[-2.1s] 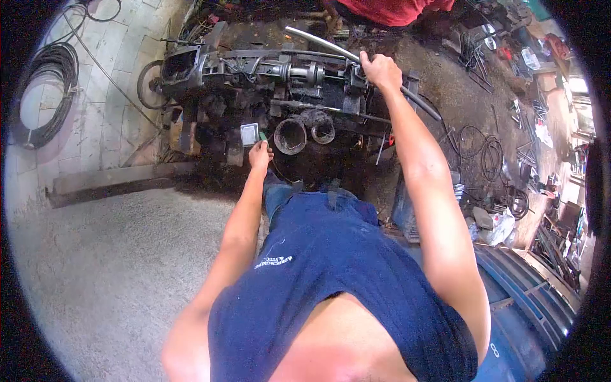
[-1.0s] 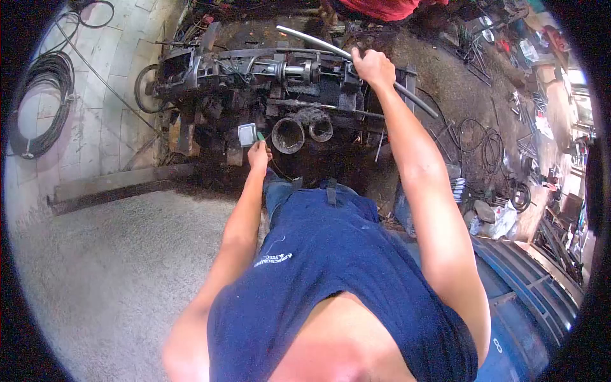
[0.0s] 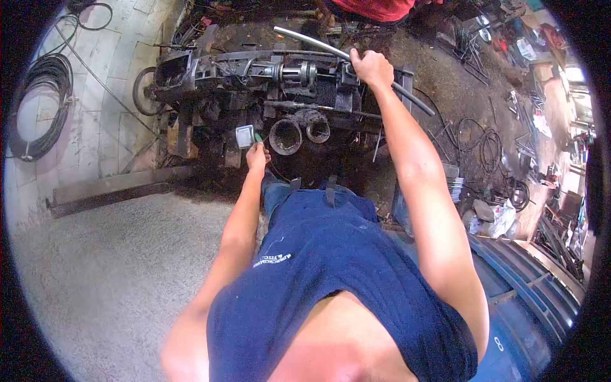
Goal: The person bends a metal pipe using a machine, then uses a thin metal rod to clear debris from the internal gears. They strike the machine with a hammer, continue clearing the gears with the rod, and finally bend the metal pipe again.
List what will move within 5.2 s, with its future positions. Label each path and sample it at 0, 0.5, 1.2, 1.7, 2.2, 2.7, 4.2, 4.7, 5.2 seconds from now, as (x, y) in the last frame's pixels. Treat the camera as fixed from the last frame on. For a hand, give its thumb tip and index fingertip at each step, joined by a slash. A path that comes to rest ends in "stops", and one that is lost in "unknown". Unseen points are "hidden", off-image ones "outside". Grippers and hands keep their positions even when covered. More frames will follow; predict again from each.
green switch lever: (258, 138) (258, 138) (258, 139) (258, 138) (258, 139) (258, 139) (264, 148) (268, 148) (268, 144)
left hand: (260, 142)/(263, 142) (260, 142)/(263, 143) (259, 143)/(264, 145) (261, 143)/(264, 143) (259, 143)/(264, 145) (262, 144)/(264, 143) (270, 156)/(269, 156) (278, 163)/(272, 165) (281, 161)/(274, 153)
right hand: (354, 51)/(367, 61) (350, 51)/(364, 61) (350, 50)/(364, 61) (349, 50)/(363, 60) (352, 50)/(365, 61) (349, 51)/(363, 61) (349, 52)/(362, 56) (352, 142)/(360, 134) (362, 146)/(361, 146)

